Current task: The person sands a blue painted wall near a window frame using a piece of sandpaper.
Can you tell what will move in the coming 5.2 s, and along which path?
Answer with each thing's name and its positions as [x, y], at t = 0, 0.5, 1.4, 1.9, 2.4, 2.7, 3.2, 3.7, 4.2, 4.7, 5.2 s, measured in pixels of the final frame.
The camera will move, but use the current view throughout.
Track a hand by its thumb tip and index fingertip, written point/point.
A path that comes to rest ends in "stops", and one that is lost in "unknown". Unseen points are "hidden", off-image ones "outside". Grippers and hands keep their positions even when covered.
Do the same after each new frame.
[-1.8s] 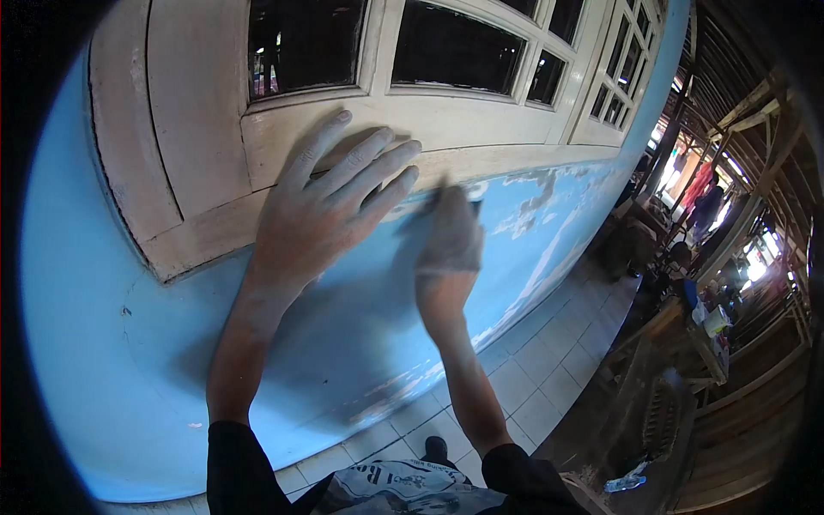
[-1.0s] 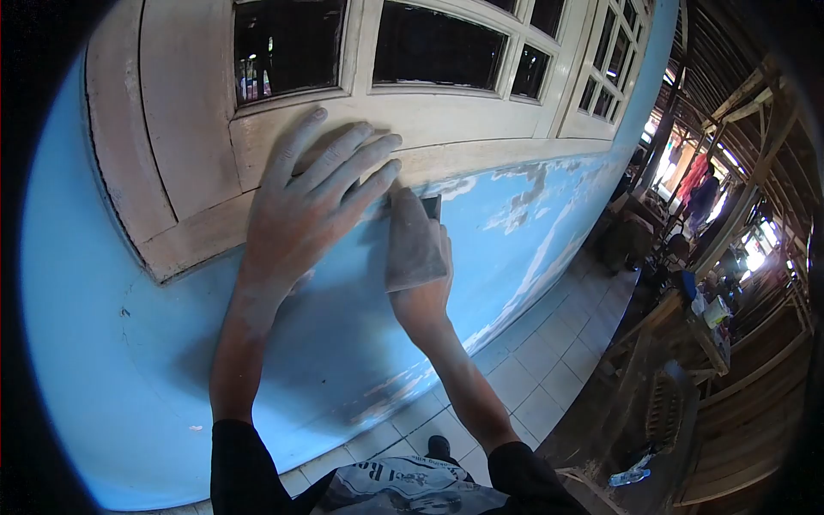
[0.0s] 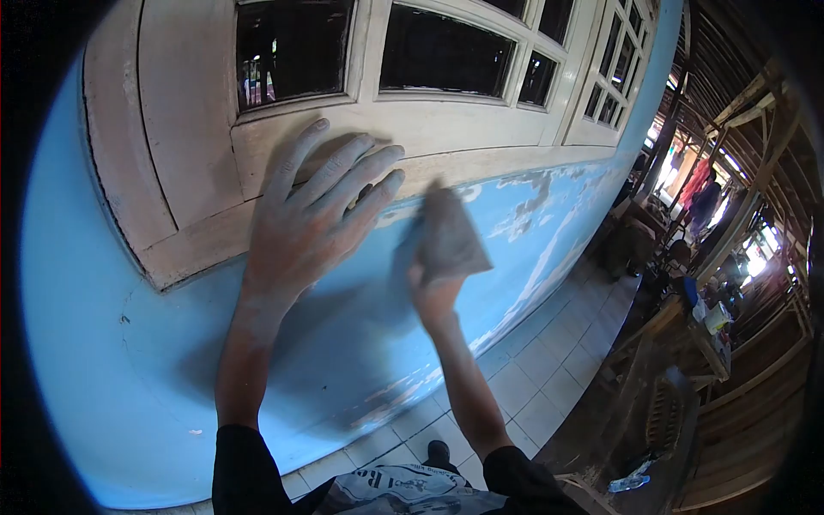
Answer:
folded gray sandpaper: [452, 234] [482, 218] [393, 265] [380, 275] [381, 276] [368, 286] [360, 300] [350, 314] [339, 311] [349, 303] [351, 300]
left hand: [363, 204]/[392, 176] [356, 212]/[374, 192] [268, 204]/[283, 180] [260, 204]/[287, 173] [261, 205]/[287, 177] [263, 207]/[289, 179] [261, 209]/[284, 183] [266, 208]/[287, 186] [272, 214]/[292, 191] [278, 216]/[298, 192] [281, 219]/[298, 199]
right hand: [429, 234]/[425, 195] [456, 229]/[459, 193] [371, 253]/[370, 215] [362, 252]/[360, 226] [354, 258]/[352, 223] [349, 277]/[350, 241] [345, 294]/[345, 259] [336, 316]/[332, 283] [324, 318]/[323, 282] [325, 307]/[327, 271] [330, 301]/[335, 262]

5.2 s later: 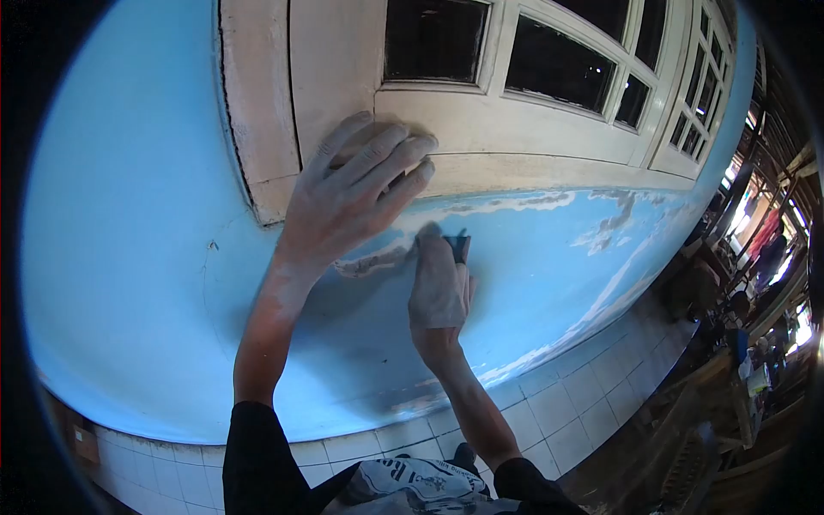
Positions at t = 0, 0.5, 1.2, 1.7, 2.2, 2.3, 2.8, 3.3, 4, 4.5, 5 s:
folded gray sandpaper: [442, 276] [432, 276] [418, 284] [412, 253] [416, 275] [405, 276] [384, 282] [378, 286] [392, 288] [403, 290] [403, 289]
left hand: [398, 183]/[421, 167] [360, 218]/[371, 210] [347, 210]/[355, 200] [348, 216]/[356, 213] [337, 202]/[345, 204] [335, 205]/[344, 204] [336, 208]/[342, 210] [326, 206]/[335, 209] [285, 211]/[300, 207] [285, 212]/[299, 211] [284, 218]/[299, 214]
right hand: [421, 272]/[434, 236] [410, 276]/[421, 236] [400, 278]/[408, 239] [392, 269]/[384, 241] [397, 279]/[388, 249] [398, 278]/[388, 252] [380, 283]/[368, 260] [378, 290]/[365, 262] [364, 287]/[354, 261] [377, 290]/[367, 261] [375, 289]/[367, 260]

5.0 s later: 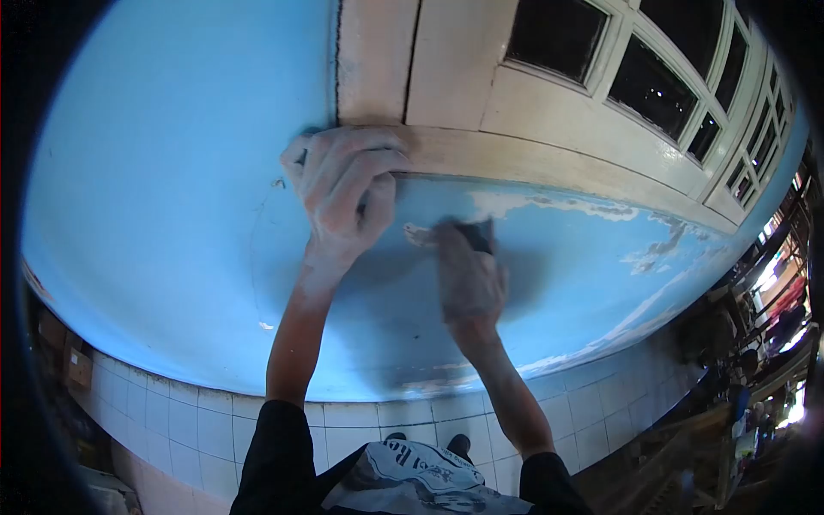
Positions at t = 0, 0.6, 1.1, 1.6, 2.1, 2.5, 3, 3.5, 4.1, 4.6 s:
folded gray sandpaper: [469, 267] [523, 244] [506, 252] [485, 260] [473, 264] [525, 253] [461, 261] [407, 242] [425, 245] [492, 246]
left hand: [374, 167]/[394, 166] [377, 168]/[396, 167] [382, 167]/[404, 168] [379, 163]/[403, 163] [381, 162]/[402, 163] [345, 172]/[367, 144] [322, 175]/[329, 138] [308, 184]/[320, 151] [303, 178]/[322, 139] [310, 176]/[330, 131]
right hand: [439, 261]/[439, 231] [477, 235]/[479, 199] [494, 241]/[508, 205] [479, 251]/[490, 214] [442, 277]/[470, 224] [506, 269]/[515, 220] [462, 269]/[453, 235] [407, 259]/[391, 217] [421, 256]/[422, 215] [451, 263]/[469, 224]

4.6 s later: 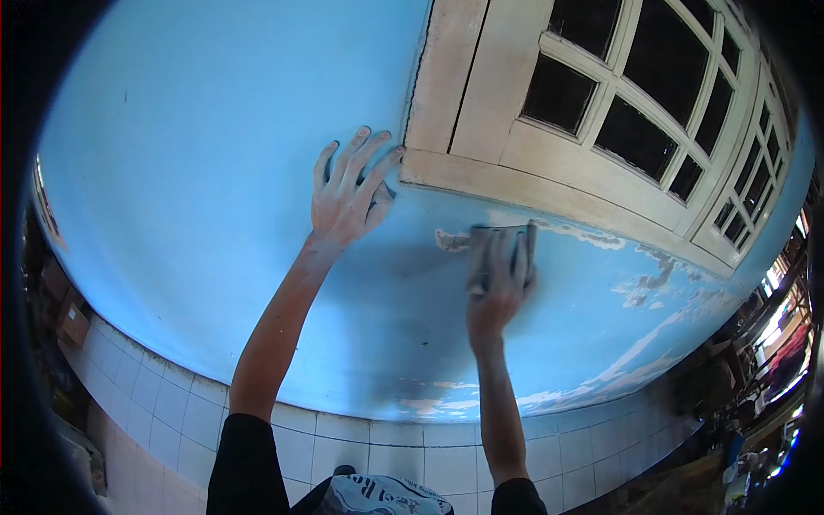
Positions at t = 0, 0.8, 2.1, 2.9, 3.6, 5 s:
folded gray sandpaper: [500, 255] [488, 258] [515, 263] [518, 269] [497, 268] [482, 265]
right hand: [466, 266]/[484, 235] [475, 271]/[487, 239] [485, 271]/[508, 240] [476, 274]/[499, 249] [488, 276]/[501, 250] [480, 261]/[472, 236]

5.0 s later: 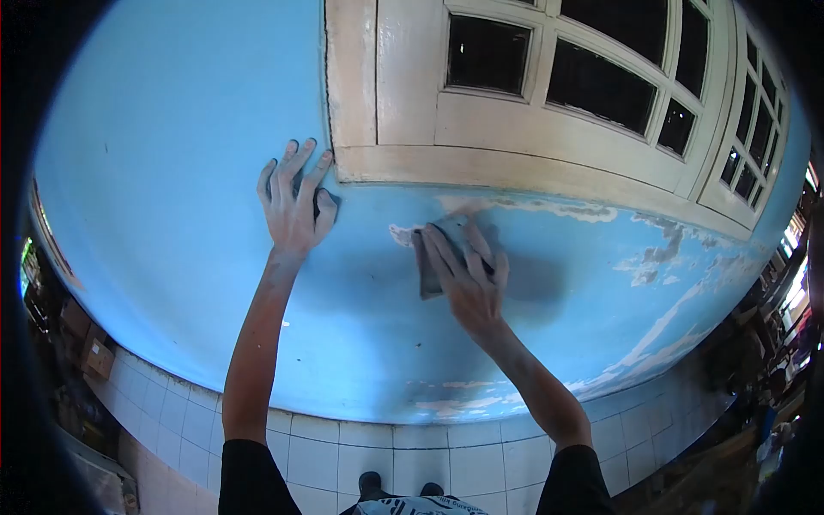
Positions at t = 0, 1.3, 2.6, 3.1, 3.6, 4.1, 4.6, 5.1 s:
folded gray sandpaper: [447, 257] [435, 253] [442, 251] [445, 249] [439, 251] [438, 248] [482, 245] [435, 254]
right hand: [445, 253]/[430, 228] [437, 252]/[421, 228] [442, 247]/[432, 225] [435, 243]/[426, 223] [431, 248]/[421, 227] [422, 245]/[412, 225] [469, 247]/[462, 221] [428, 253]/[410, 230]

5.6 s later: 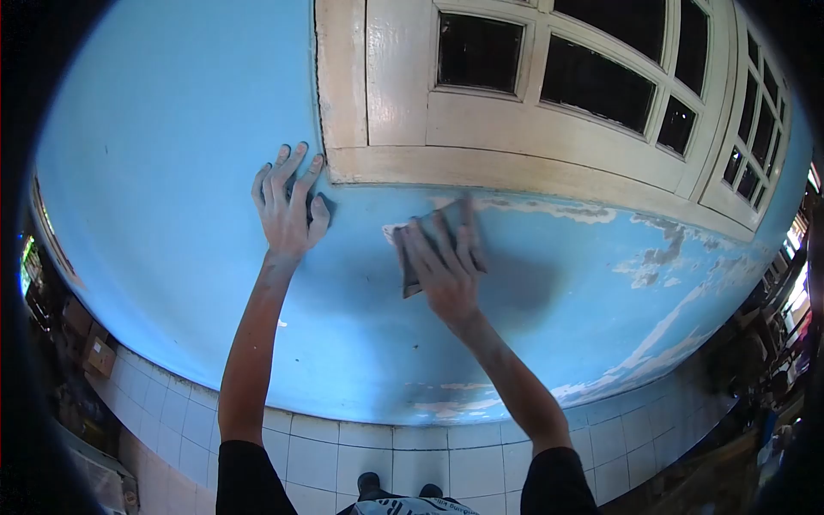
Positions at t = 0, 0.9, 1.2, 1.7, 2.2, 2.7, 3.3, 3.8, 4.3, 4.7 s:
folded gray sandpaper: [436, 251] [387, 278] [417, 250] [389, 271] [378, 274] [351, 232] [374, 261] [414, 245] [459, 275] [503, 281]
left hand: [318, 192]/[316, 157] [315, 191]/[317, 157] [315, 191]/[321, 157] [302, 193]/[318, 160] [248, 185]/[263, 147] [238, 173]/[242, 138] [246, 178]/[245, 140] [248, 179]/[245, 139] [249, 175]/[243, 137] [248, 181]/[248, 145]
right hand: [419, 257]/[406, 234] [380, 293]/[363, 265] [399, 260]/[398, 216] [376, 292]/[366, 250] [358, 283]/[351, 242] [338, 236]/[332, 207] [369, 270]/[357, 243] [388, 248]/[400, 215] [412, 283]/[463, 254] [463, 275]/[510, 256]

